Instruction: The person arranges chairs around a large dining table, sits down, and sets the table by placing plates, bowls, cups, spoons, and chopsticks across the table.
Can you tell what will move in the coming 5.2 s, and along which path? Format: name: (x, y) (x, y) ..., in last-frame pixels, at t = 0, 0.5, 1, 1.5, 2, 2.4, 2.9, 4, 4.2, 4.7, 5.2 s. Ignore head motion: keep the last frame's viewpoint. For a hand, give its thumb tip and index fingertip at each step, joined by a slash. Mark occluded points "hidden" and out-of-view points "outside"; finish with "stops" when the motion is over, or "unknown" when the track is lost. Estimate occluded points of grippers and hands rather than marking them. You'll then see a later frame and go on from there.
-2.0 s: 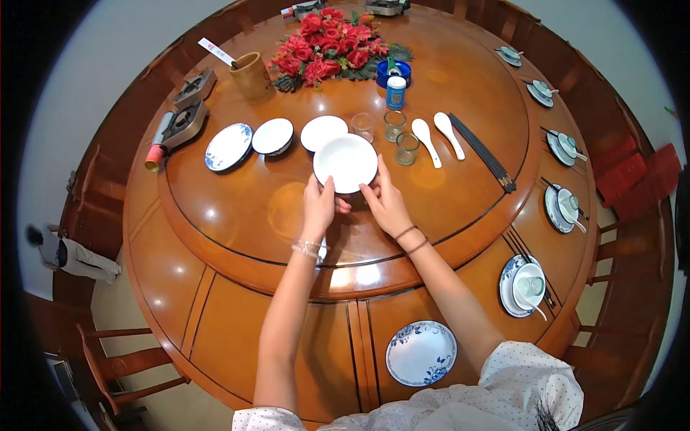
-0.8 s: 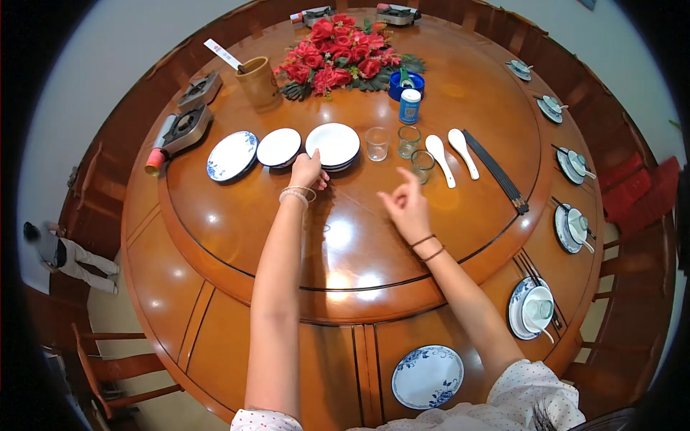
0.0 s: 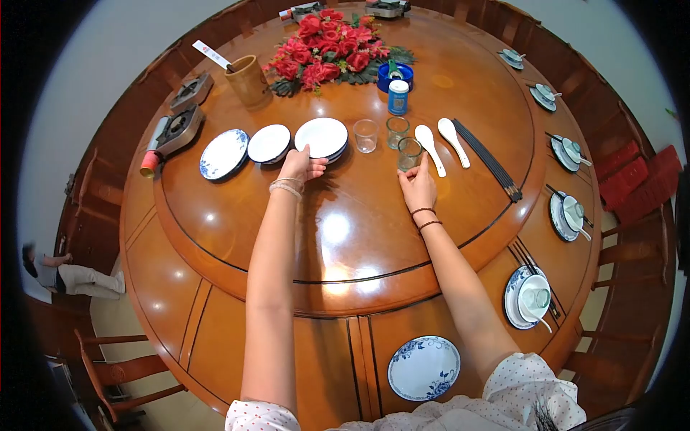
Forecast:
white bowl with blue rim: (321, 138) (342, 133) stops
blue floral plate: (424, 367) (424, 367) (422, 369) (368, 360) (233, 221) (221, 167) (229, 160) (235, 158) stops
clear drinking glass: (409, 154) (409, 154) (417, 148) (431, 144) stops
pair of black chopsticks: (540, 278) (540, 278) (540, 278) (540, 278) (540, 278) (540, 278) (540, 278) (540, 278) (540, 278) (522, 283) (530, 265)
left hand: (306, 145)/(315, 156) (316, 156)/(315, 159) (394, 375)/(382, 365) (333, 375)/(330, 365) (213, 244)/(212, 240) (203, 182)/(203, 180) (211, 173)/(207, 172) (343, 413)/(349, 408) (492, 372)/(492, 360) (561, 312)/(545, 307) (547, 304)/(544, 289)
right hand: (401, 172)/(427, 153) (401, 173)/(425, 151) (408, 166)/(441, 146) (420, 315)/(418, 294) (261, 244)/(278, 209) (232, 189)/(254, 154) (236, 181)/(263, 150) (501, 398)/(499, 393) (560, 357)/(559, 352) (552, 308)/(556, 285) (561, 289)/(559, 277)

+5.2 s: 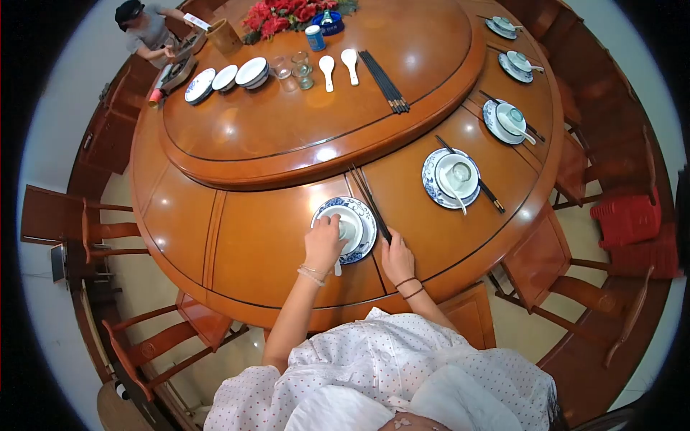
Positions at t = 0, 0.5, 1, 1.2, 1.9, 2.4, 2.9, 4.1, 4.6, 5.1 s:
clear drinking glass: (344, 230) (327, 195) (335, 81) (336, 70) (285, 70) (270, 80) stops
pair of black chopsticks: (372, 205) (401, 112) (387, 72) (387, 81) (381, 85) (380, 82) (380, 82) hidden hidden hidden
white ceramic spoon: (337, 262) (337, 262) (337, 262) (337, 262) (337, 262) (337, 262) (337, 262) (336, 234) (331, 143) (306, 67)
white bowl with blue rim: (344, 230) (344, 230) (344, 230) (344, 230) (344, 230) (344, 230) (344, 230) (338, 228) (303, 209) (227, 99)
left hand: (345, 241)/(337, 218) (327, 194)/(323, 190) (335, 85)/(336, 80) (347, 72)/(336, 69) (298, 74)/(277, 67) (281, 83)/(262, 79) (277, 108)/(253, 106) (327, 238)/(325, 233) (294, 221)/(296, 219) (225, 112)/(229, 112)
right hand: (385, 242)/(391, 228) (407, 132)/(410, 123) (397, 83)/(401, 79) (395, 87)/(398, 81) (387, 92)/(390, 84) (387, 91)/(391, 84) (388, 92)/(394, 84) (333, 243)/(347, 233) (329, 158)/(343, 140) (309, 78)/(320, 67)

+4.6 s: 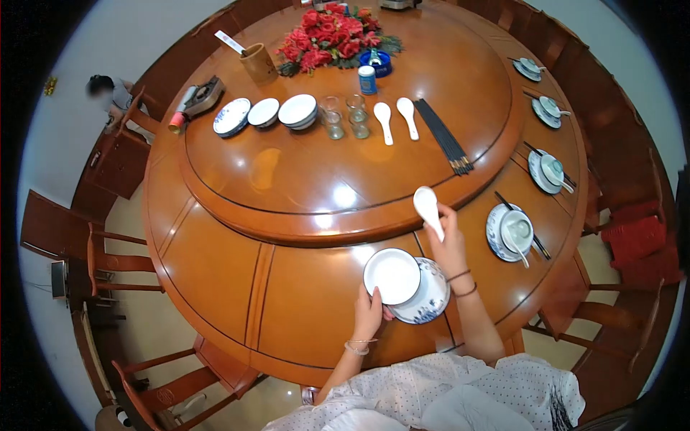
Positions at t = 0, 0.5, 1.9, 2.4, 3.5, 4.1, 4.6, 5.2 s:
white ceramic spoon: (429, 210) (375, 114) (365, 110) (365, 109) (375, 104) stops
white bowl with blue rim: (391, 277) (291, 141) (281, 101) (284, 106) (291, 97) stops
blue floral plate: (419, 291) (419, 291) (419, 291) (419, 291) (419, 291) (395, 298) (240, 225) (225, 123)
left hand: (376, 287)/(375, 284) (284, 156)/(287, 156) (280, 109)/(283, 113) (285, 113)/(288, 118) (334, 321)/(338, 321) (359, 311)/(355, 298) (214, 243)/(215, 233) (207, 134)/(210, 133)
right hand: (426, 226)/(438, 207) (378, 126)/(390, 115) (375, 124)/(384, 112) (378, 125)/(388, 109) (408, 232)/(418, 208) (415, 320)/(427, 309) (243, 263)/(267, 229) (227, 144)/(249, 116)

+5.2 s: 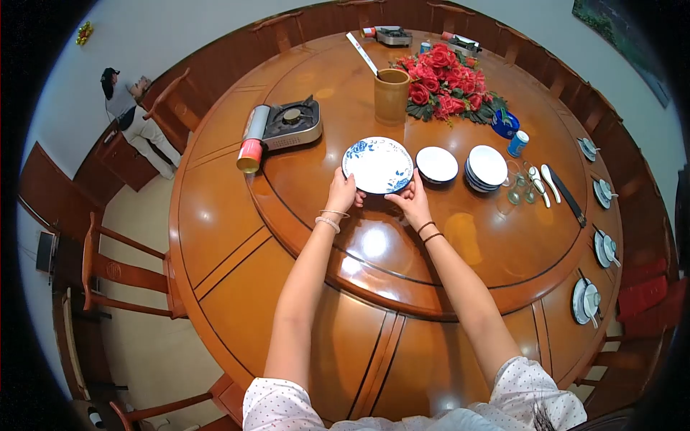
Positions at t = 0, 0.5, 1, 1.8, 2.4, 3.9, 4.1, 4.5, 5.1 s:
blue floral plate: (377, 165) (376, 160) (346, 125) stops
pair of black chopsticks: (592, 294) (592, 294) (592, 294) (592, 294) (592, 294) (599, 285) (605, 286) (615, 285) (560, 246)
white ceramic spoon: (592, 316) (592, 316) (592, 316) (592, 316) (592, 316) (597, 313) (588, 309) (592, 306) (547, 339)
large wooden lazy Susan: (437, 145) (437, 145) (438, 139) (482, 154) (451, 145) stops
left hand: (353, 172)/(351, 170) (353, 165)/(346, 157) (346, 322)/(340, 309) (483, 422)/(481, 413) (575, 361)/(572, 357) (599, 307)/(589, 306) (593, 314)/(582, 319) (595, 319)/(589, 325) (544, 358)/(544, 367)
right hand: (387, 197)/(416, 168) (385, 185)/(411, 164) (468, 300)/(471, 279) (483, 362)/(461, 339) (594, 357)/(591, 345) (605, 302)/(605, 294) (609, 304)/(609, 297) (614, 310)/(615, 300) (561, 272)/(564, 261)

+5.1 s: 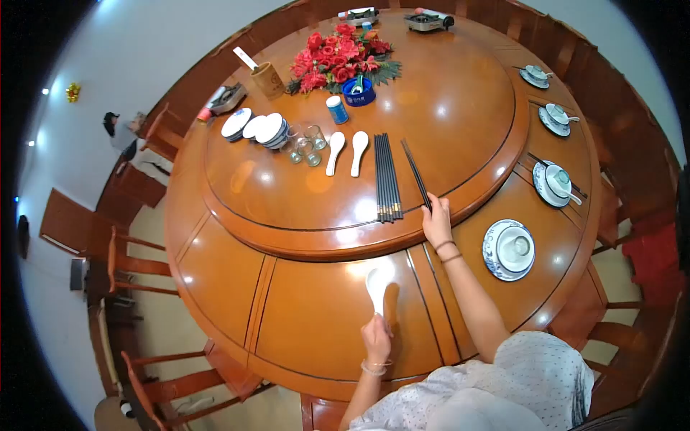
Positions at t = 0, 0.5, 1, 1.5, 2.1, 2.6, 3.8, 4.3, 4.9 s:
pair of black chopsticks: (416, 176) (399, 169) (394, 174) (392, 172) (390, 174) (396, 176) hidden hidden hidden
white ceramic spoon: (376, 289) (289, 260) (350, 151) (357, 147) stops
clear drinking glass: (520, 246) (520, 246) (520, 246) (520, 246) (520, 246) (520, 246) (516, 246) (437, 226) (298, 187)
white bowl with blue rim: (515, 249) (515, 249) (515, 249) (515, 249) (515, 249) (515, 249) (511, 249) (393, 241) (241, 223)
left hand: (376, 315)/(386, 329) (285, 281)/(296, 298) (344, 168)/(342, 177) (357, 155)/(351, 164) (360, 164)/(346, 157) (363, 171)/(340, 157) (499, 250)/(491, 237) (374, 245)/(381, 233) (239, 230)/(246, 225)
right hand: (425, 209)/(429, 194) (404, 187)/(409, 175) (399, 183)/(401, 176) (395, 185)/(402, 177) (394, 187)/(401, 178) (400, 186)/(405, 175) (520, 260)/(527, 236) (412, 245)/(430, 203) (282, 195)/(299, 183)

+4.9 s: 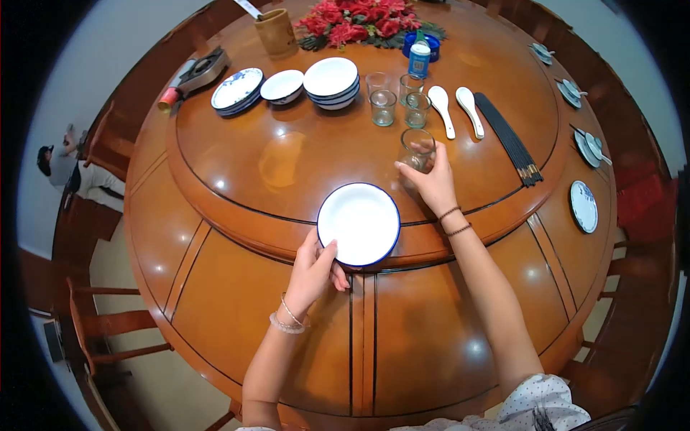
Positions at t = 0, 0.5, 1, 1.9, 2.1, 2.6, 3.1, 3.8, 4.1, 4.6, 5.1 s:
clear drinking glass: (417, 152) (429, 133) (445, 130) stops
white bowl with blue rim: (358, 224) (367, 205) (358, 187) (316, 146) (317, 94) (341, 70) (342, 73) (335, 67) stops
large wooden lazy Susan: (361, 73) (361, 73) (361, 73) (361, 73) (361, 73) (361, 73) (361, 73) (376, 78) (424, 81) (508, 89) (508, 89)
left hand: (335, 241)/(337, 229) (345, 219)/(348, 210) (340, 200)/(344, 197) (283, 167)/(292, 164) (289, 120)/(298, 118) (320, 84)/(324, 89) (322, 83)/(326, 99) (379, 150)/(388, 151) (526, 217)/(519, 228) (574, 200)/(559, 195) (578, 202)/(571, 198)
right hand: (400, 165)/(423, 145) (412, 144)/(437, 129) (419, 213)/(443, 182) (352, 192)/(359, 143) (322, 142)/(343, 99) (346, 100)/(359, 81) (345, 114)/(374, 87) (473, 242)/(475, 215) (495, 242)/(493, 221) (561, 249)/(560, 235) (593, 230)/(599, 218)

